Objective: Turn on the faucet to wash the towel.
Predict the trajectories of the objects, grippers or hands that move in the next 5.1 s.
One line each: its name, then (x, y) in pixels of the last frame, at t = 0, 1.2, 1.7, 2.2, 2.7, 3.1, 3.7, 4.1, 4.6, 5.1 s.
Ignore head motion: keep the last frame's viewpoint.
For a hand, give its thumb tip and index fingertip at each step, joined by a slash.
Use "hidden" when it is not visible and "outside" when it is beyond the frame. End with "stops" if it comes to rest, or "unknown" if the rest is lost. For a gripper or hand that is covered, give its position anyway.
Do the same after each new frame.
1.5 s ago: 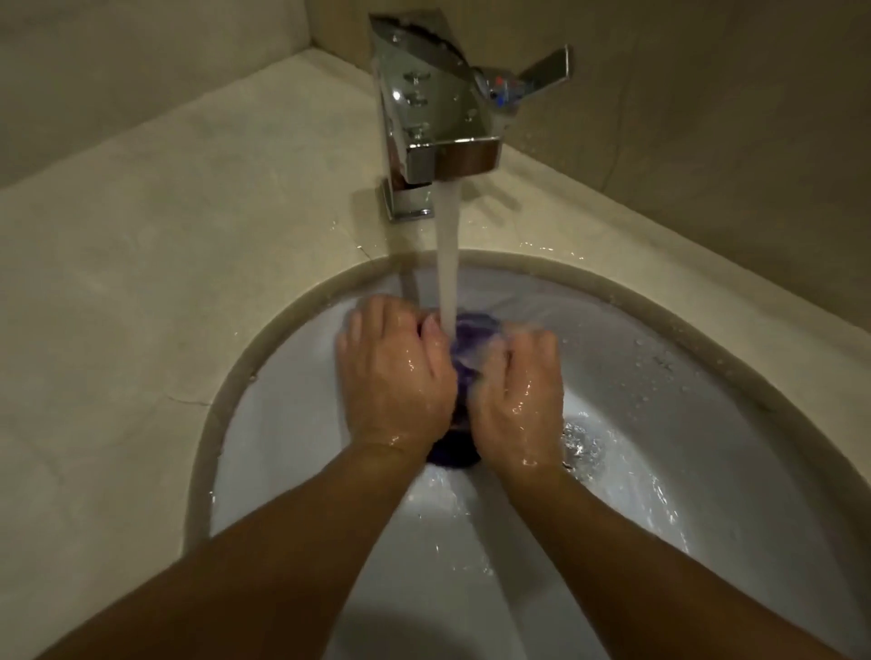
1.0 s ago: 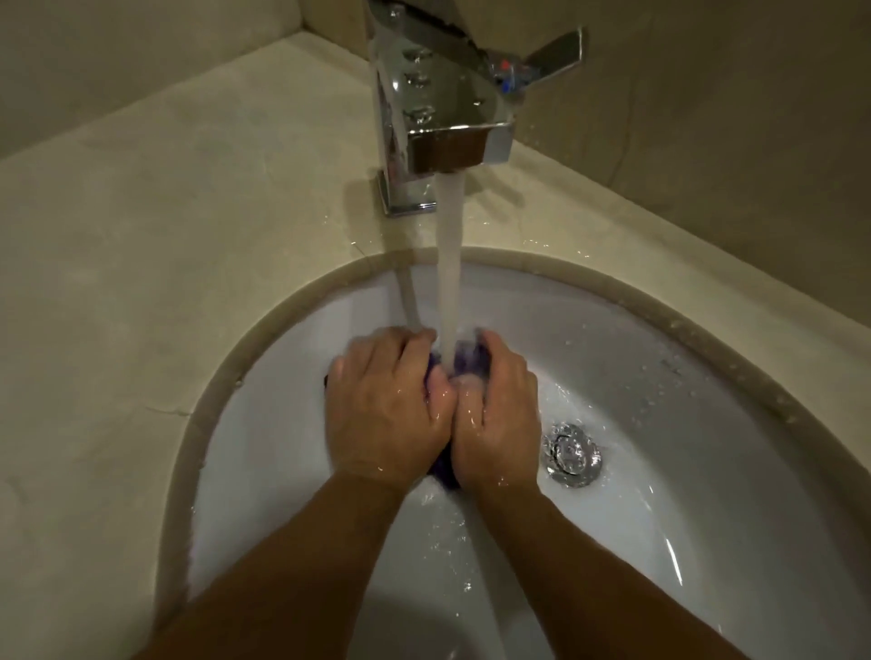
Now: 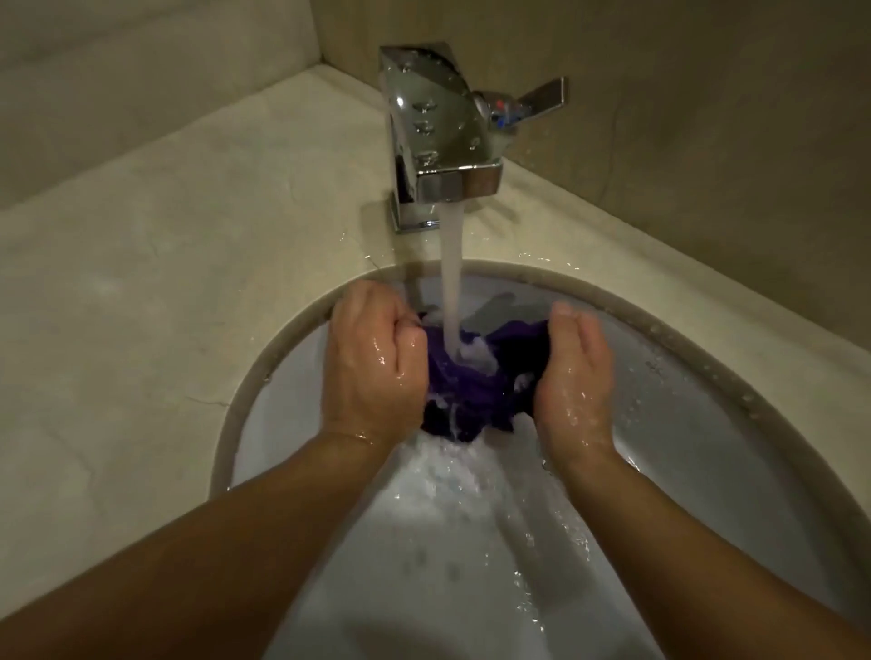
purple towel: (474, 377) (475, 411) (454, 418) (455, 423) (467, 413) (463, 357) (462, 417) (473, 407) (477, 414) (469, 416)
left hand: (400, 318)/(408, 329) (475, 339)/(466, 356) (424, 368)/(414, 357) (461, 359)/(430, 375) (457, 342)/(439, 357) (433, 338)/(423, 344) (451, 365)/(440, 379) (465, 336)/(448, 365) (465, 340)/(454, 372) (460, 326)/(439, 311)
right hand: (556, 306)/(529, 332) (496, 356)/(481, 377) (476, 376)/(480, 348) (477, 363)/(468, 381) (481, 346)/(470, 358) (490, 332)/(477, 347) (466, 357)/(460, 362) (475, 339)/(471, 365) (480, 344)/(469, 363) (496, 310)/(494, 327)

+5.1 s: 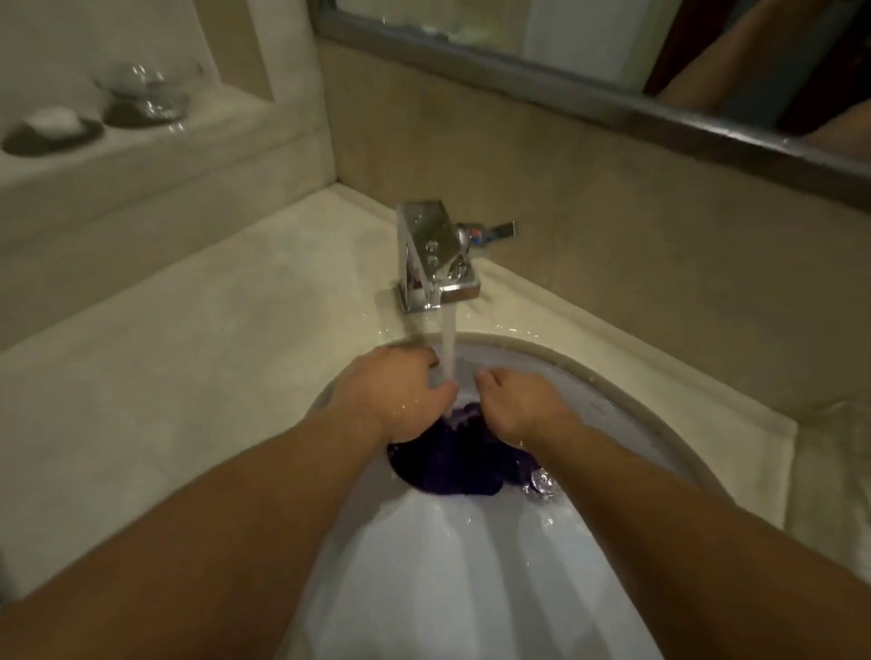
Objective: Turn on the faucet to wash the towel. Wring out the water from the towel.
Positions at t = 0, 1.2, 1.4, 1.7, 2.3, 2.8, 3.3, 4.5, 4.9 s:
purple towel: (457, 452) (457, 452) (457, 452) (457, 452) (457, 452) (477, 451) (521, 428) hidden hidden
left hand: (455, 381)/(438, 370) (536, 250)/(521, 216) (528, 263)/(519, 234) (527, 248)/(517, 227) (570, 341)/(572, 306) (452, 488)/(457, 407) (543, 359)/(540, 370) unknown
right hand: (479, 369)/(478, 381) (600, 346)/(572, 367) (553, 354)/(538, 385) (542, 367)/(526, 410) (533, 457)/(544, 463) (470, 438)/(528, 414) (528, 390)/(516, 403) unknown

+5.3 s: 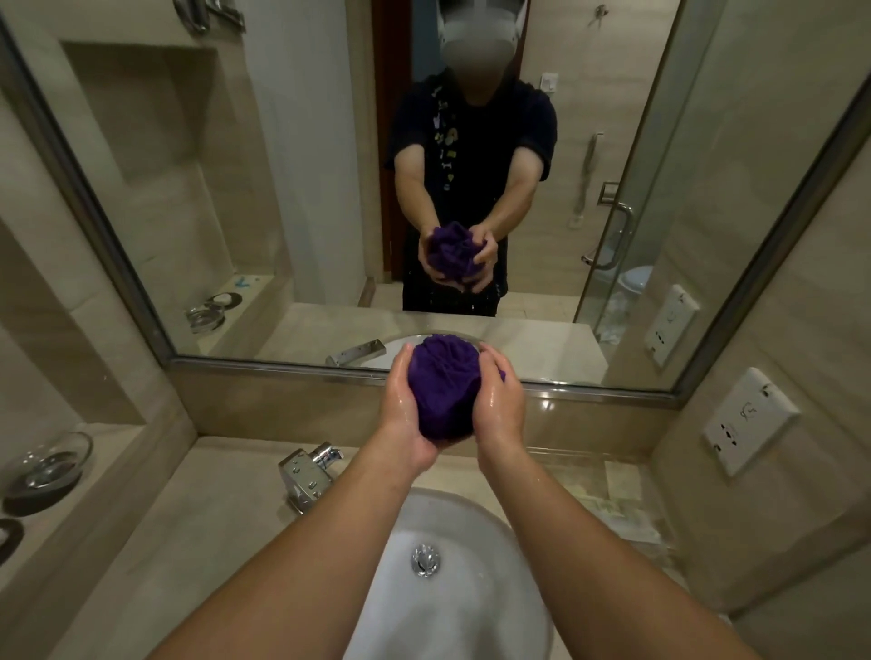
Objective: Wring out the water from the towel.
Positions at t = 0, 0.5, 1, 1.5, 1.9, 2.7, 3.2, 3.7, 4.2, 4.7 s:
purple towel: (444, 386) (461, 389) (450, 417) (459, 432) (459, 408) (435, 311) (418, 283) (437, 256) (419, 264) (450, 272)
left hand: (421, 342)/(456, 361) (473, 327)/(465, 356) (441, 358)/(448, 390) (428, 288)/(455, 293) (462, 338)/(450, 331) (394, 310)/(397, 261) (417, 183)/(472, 113) (460, 138)/(527, 82) (397, 154)/(444, 110) (363, 215)/(371, 168)
right hand: (481, 350)/(473, 338) (473, 328)/(445, 355) (468, 364)/(445, 385) (469, 296)/(437, 326) (470, 206)/(443, 242) (557, 217)/(559, 238) (455, 362)/(449, 340) (426, 351)/(414, 374) (448, 363)/(437, 360) (564, 239)/(543, 237)

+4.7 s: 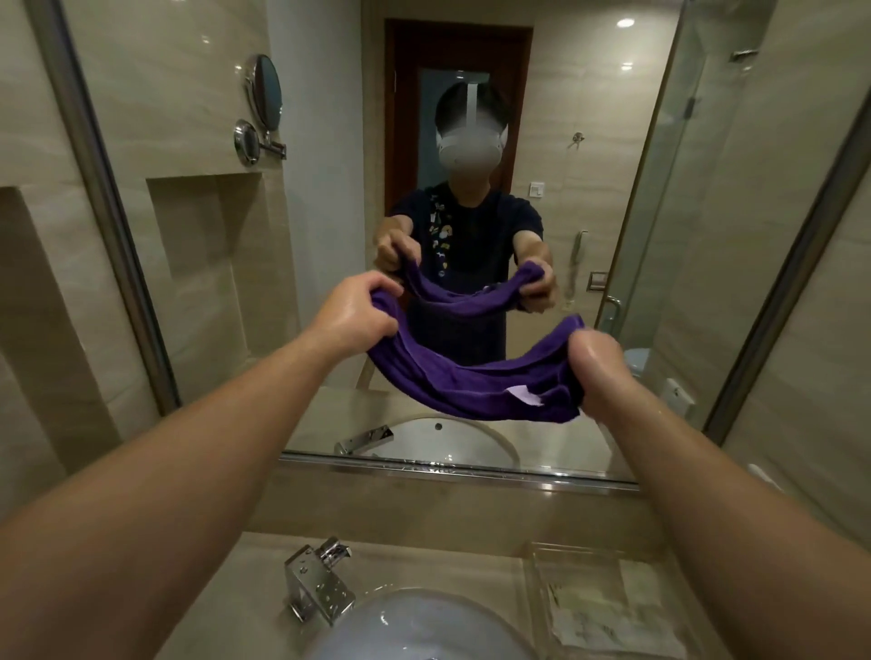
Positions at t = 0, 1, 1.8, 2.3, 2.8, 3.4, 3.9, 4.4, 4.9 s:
purple towel: (474, 381) (453, 404) (473, 425) (461, 530) (435, 485) (459, 442) (485, 498) (464, 507) (449, 485)
left hand: (397, 329)/(405, 291) (408, 390)/(474, 422) (473, 373)/(467, 395) (470, 514)/(458, 507) (397, 426)/(411, 420) (431, 400)/(444, 422) (502, 480)/(482, 489) (476, 489)/(463, 491) (431, 469)/(459, 489)
right hand: (570, 351)/(551, 349) (439, 349)/(442, 322) (471, 398)/(457, 411) (439, 497)/(431, 525) (461, 453)/(464, 450) (471, 389)/(472, 392) (458, 462)/(448, 474) (449, 469)/(441, 478) (462, 428)/(466, 409)

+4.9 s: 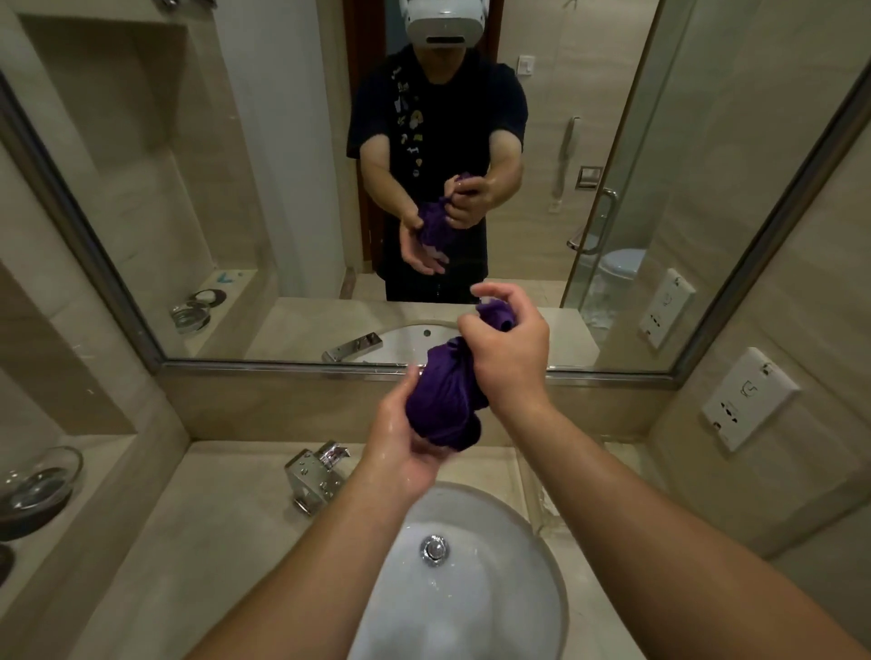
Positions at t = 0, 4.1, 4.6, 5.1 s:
purple towel: (450, 381) hidden (468, 359) (539, 346)

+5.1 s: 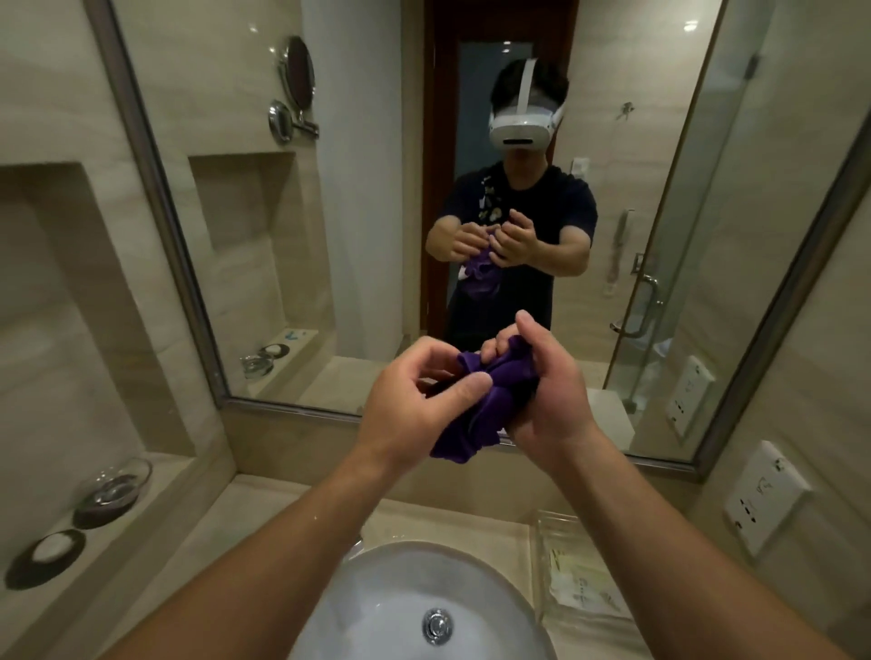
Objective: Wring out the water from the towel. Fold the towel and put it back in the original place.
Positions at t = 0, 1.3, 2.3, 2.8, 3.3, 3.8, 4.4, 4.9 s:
purple towel: (480, 400) (451, 425) outside outside outside outside outside outside
left hand: (481, 374)/(470, 368) (507, 11)/(484, 16) (772, 408)/(610, 346) (828, 423)/(710, 397) outside/(857, 152) outside outside outside
right hand: (511, 316)/(505, 354) (817, 198)/(693, 54) unknown

